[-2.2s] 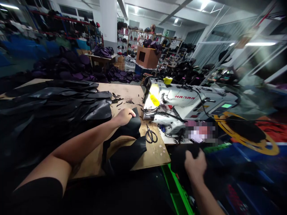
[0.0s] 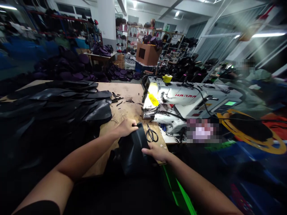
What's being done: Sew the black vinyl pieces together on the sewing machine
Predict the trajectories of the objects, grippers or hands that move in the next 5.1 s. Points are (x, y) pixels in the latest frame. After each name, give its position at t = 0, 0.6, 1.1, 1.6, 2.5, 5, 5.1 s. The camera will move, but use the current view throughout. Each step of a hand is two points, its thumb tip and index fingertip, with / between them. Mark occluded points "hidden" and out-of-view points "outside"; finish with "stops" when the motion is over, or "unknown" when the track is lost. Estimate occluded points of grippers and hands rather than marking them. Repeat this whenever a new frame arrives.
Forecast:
long black vinyl strip: (117, 160) (115, 155) (116, 151) (116, 152) (117, 148) (133, 146) (134, 142)
short black vinyl piece: (135, 150) (133, 146) (135, 143) (136, 141) (136, 140) (136, 117) (135, 115)
left hand: (138, 128)/(135, 129) (139, 120)/(138, 122) (141, 117)/(140, 119) (142, 117)/(142, 116) (143, 119)/(140, 121) (145, 126)/(143, 129) (146, 125)/(143, 126)
right hand: (142, 150)/(142, 151) (141, 125)/(144, 131) (142, 122)/(146, 128) (144, 122)/(146, 128) (144, 123)/(148, 129) (149, 127)/(147, 129) (148, 125)/(146, 127)

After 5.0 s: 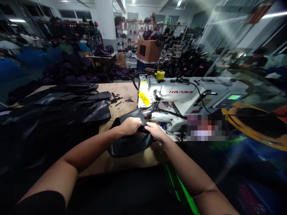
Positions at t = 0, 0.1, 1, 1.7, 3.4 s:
long black vinyl strip: (129, 146) (130, 141) (129, 132) (128, 134) (126, 124)
short black vinyl piece: (131, 116) (131, 114) (126, 110) (127, 107) hidden
left hand: (140, 125)/(138, 128) (141, 125)/(139, 125) (140, 119)/(138, 119) (139, 118)/(138, 119) (132, 122)/(131, 128)
right hand: (145, 126)/(144, 128) (144, 124)/(142, 126) (143, 121)/(145, 124) (143, 121)/(144, 123) (138, 122)/(134, 121)

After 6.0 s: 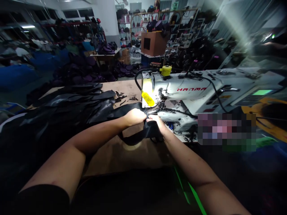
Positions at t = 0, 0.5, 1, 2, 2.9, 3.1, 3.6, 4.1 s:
long black vinyl strip: (134, 135) (125, 116) (129, 113) (120, 118) stops
short black vinyl piece: hidden hidden (146, 130) (133, 116) (133, 112) stops
left hand: (143, 117)/(141, 119) (147, 120)/(147, 119) (142, 119)/(142, 119) (148, 122)/(149, 119) unknown
right hand: (147, 120)/(151, 122) (145, 127)/(144, 126) (152, 141)/(152, 137) (147, 123)/(145, 122) (145, 119)/(143, 120) (147, 121)/(146, 123) (149, 120)/(148, 124) (148, 120)/(148, 127)

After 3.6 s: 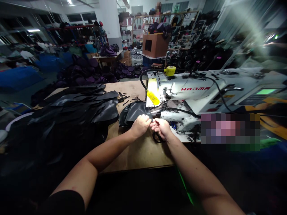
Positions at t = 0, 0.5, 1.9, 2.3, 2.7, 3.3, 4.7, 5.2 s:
long black vinyl strip: (126, 116) (126, 116) (128, 118) (125, 126) (128, 141) (132, 141) (122, 143) (122, 143)
black scissors: (157, 136) (157, 136) (153, 131) (151, 131) (161, 136) stops
oval black vinyl panel: hidden hidden hidden hidden hidden hidden (61, 88) (103, 126)
left hand: (151, 123)/(149, 123) (149, 122)/(147, 121) (124, 109)/(124, 111) (123, 109)/(121, 111) (129, 111)/(124, 114) (128, 127)/(123, 130) (59, 90)/(60, 98) (135, 165)/(133, 148)
right hand: (153, 119)/(152, 123) (152, 120)/(152, 126) (149, 128)/(149, 126) (148, 128)/(149, 127) (138, 132)/(139, 122) (154, 125)/(155, 118) (149, 130)/(136, 135) unknown

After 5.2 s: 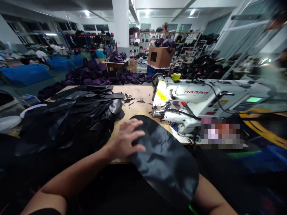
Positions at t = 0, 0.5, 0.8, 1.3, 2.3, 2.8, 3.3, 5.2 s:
long black vinyl strip: (134, 128) (134, 128) (134, 128) (134, 128) (138, 134) (136, 130) (123, 144) hidden
oval black vinyl panel: (120, 108) (157, 148) (170, 170) (160, 164) (145, 169) (151, 168) (144, 140) (138, 124)
left hand: (144, 147)/(143, 133) (141, 138)/(141, 137) (152, 188)/(154, 182) (159, 151)/(163, 143) (134, 144)/(129, 143) (136, 117)/(137, 117) (137, 116)/(140, 114) (152, 111)/(151, 112)

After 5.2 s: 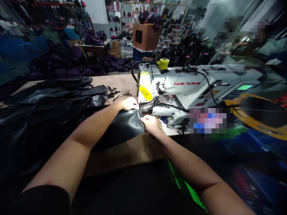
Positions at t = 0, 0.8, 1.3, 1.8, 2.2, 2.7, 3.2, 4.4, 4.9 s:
long black vinyl strip: hidden hidden hidden hidden hidden (128, 115) (131, 115) (123, 123) (119, 113)
oval black vinyl panel: (122, 127) (124, 120) (117, 103) (117, 103) (117, 103) (122, 97) (119, 98) (121, 106) (123, 98)
right hand: (142, 118)/(144, 122) (143, 112)/(146, 116) (155, 118)/(152, 121) (212, 127)/(208, 122) (148, 118)/(147, 118) (141, 111)/(142, 115) stops

